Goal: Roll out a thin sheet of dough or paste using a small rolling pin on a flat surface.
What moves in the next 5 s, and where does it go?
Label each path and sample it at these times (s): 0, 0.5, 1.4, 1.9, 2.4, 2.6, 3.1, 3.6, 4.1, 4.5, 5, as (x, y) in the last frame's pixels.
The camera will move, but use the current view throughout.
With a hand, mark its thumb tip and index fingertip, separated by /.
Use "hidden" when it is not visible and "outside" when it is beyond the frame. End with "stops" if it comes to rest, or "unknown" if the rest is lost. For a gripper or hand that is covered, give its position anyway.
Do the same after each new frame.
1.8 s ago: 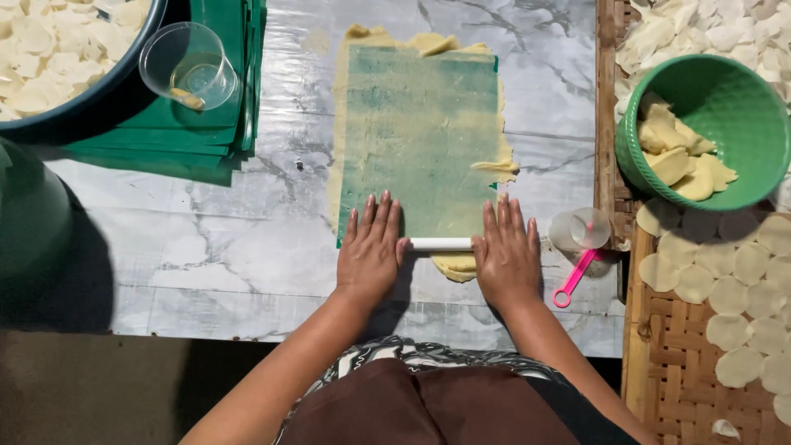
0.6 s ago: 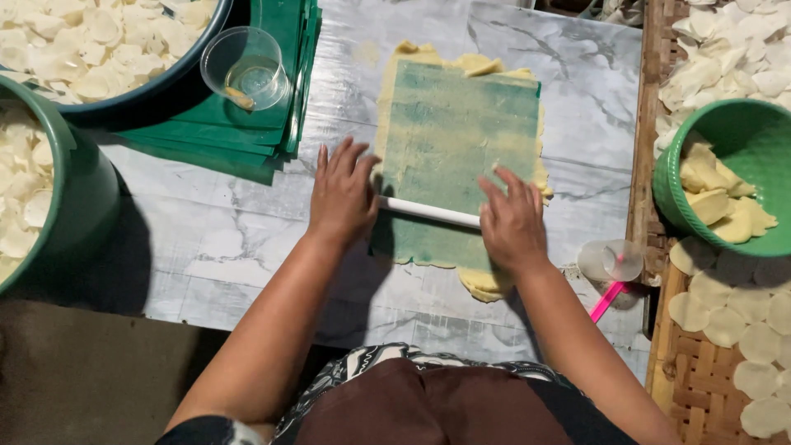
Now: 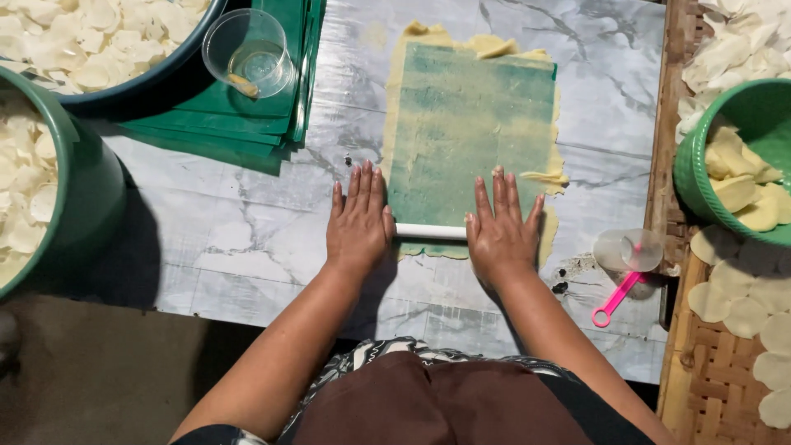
white rolling pin: (435, 232) (450, 262) (469, 232) (502, 184) (504, 192) (504, 215) (508, 205) (508, 166) (507, 170) (495, 215) (424, 175)
left hand: (388, 209)/(379, 171) (379, 273)/(375, 231) (415, 232)/(410, 217) (478, 148)/(466, 114) (476, 158)/(469, 120) (463, 205)/(458, 164) (467, 191)/(460, 151) (484, 112)/(473, 75) (479, 127)/(468, 91) (442, 215)/(457, 189) (375, 163)/(379, 149)
right hand: (468, 215)/(477, 181) (469, 274)/(469, 241) (522, 253)/(516, 233) (530, 173)/(554, 147) (536, 183)/(565, 158) (528, 236)/(559, 203) (526, 225)/(563, 193) (548, 138)/(576, 110) (544, 145)/(576, 118) (539, 242)/(544, 211) (461, 196)/(464, 167)

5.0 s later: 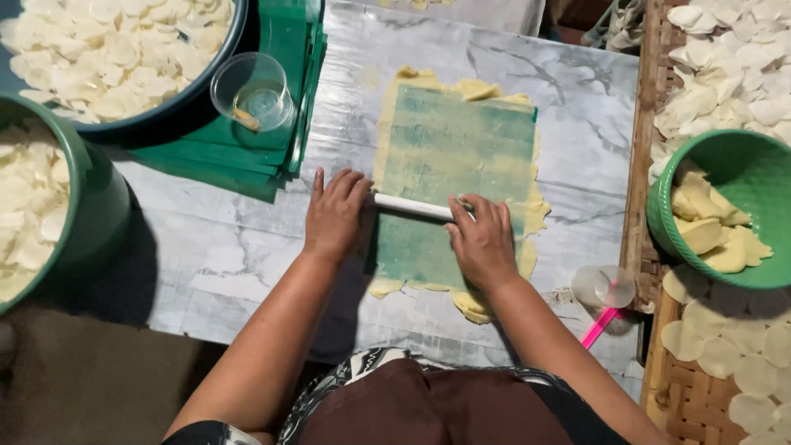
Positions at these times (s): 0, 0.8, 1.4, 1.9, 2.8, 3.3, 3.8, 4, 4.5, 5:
white rolling pin: (413, 208) (428, 200) (436, 196) (442, 195) (388, 239) (387, 234) (388, 237) (390, 234) (393, 232) (395, 224)
small scrap of yellow dough: (412, 74) (408, 71) (435, 21) (386, 224) (380, 238) (377, 245) stops
left hand: (368, 196)/(372, 183) (398, 190)/(395, 163) (398, 189)/(396, 159) (396, 192)/(397, 180) (353, 234)/(369, 225) (366, 225)/(366, 192) (369, 218)/(366, 186) (367, 218)/(365, 186) (369, 216)/(368, 183) (370, 205)/(368, 175)
right hand: (447, 228)/(450, 201) (416, 86)/(417, 78) (459, 29)/(462, 27) (403, 235)/(396, 225) (426, 259)/(417, 234) (409, 240)/(427, 204) (410, 235)/(435, 202) (408, 231)/(438, 203) (414, 233)/(439, 201) (416, 220)/(444, 191)

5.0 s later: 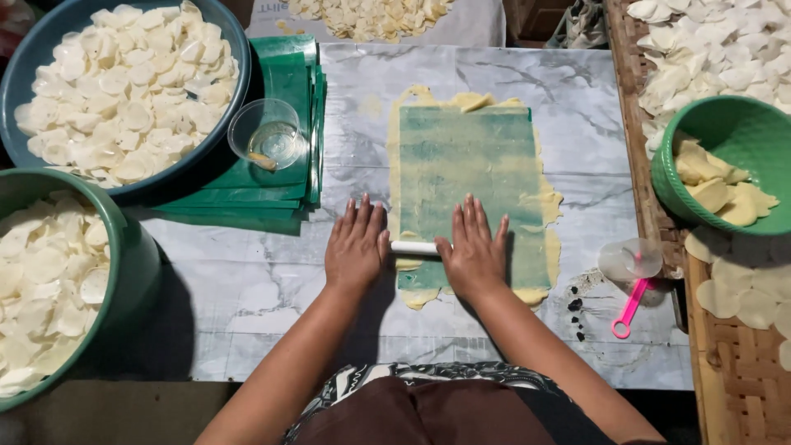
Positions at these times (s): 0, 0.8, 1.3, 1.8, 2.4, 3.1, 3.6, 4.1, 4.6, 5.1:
white rolling pin: (414, 247) (417, 252) (414, 260) (412, 241) (410, 247) (415, 288) (417, 276) (412, 276) (435, 233) (429, 194)
left hand: (388, 233)/(379, 205) (389, 232)/(379, 201) (388, 257)/(378, 222) (387, 215)/(371, 184) (381, 234)/(376, 205) (381, 302)/(374, 265) (387, 277)/(377, 241) (385, 278)/(372, 240) (381, 237)/(394, 215) (407, 162)/(386, 136)
right hand: (434, 240)/(456, 208) (434, 240)/(452, 206) (433, 257)/(449, 220) (427, 219)/(446, 183) (431, 239)/(442, 205) (444, 315)/(459, 271) (435, 294)/(457, 251) (435, 289)/(446, 248) (459, 251)/(457, 221) (438, 165)/(460, 137)

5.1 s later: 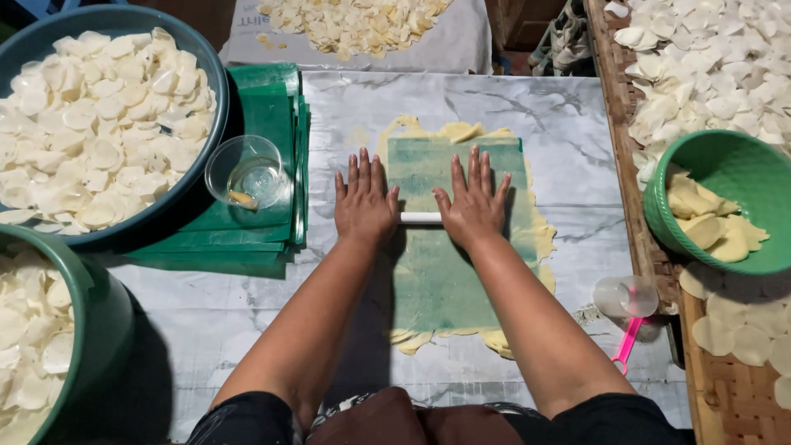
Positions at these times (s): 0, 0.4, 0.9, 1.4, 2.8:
white rolling pin: (423, 219) (421, 240) (426, 268) (422, 272) (569, 260)
left hand: (399, 187)/(377, 159) (393, 228)/(377, 197) (386, 286)/(379, 247) (391, 241)/(377, 207) (372, 262)/(346, 232)
right hand: (432, 190)/(454, 158) (432, 243)/(455, 204) (441, 292)/(452, 253) (445, 252)/(461, 220) (569, 315)/(575, 283)

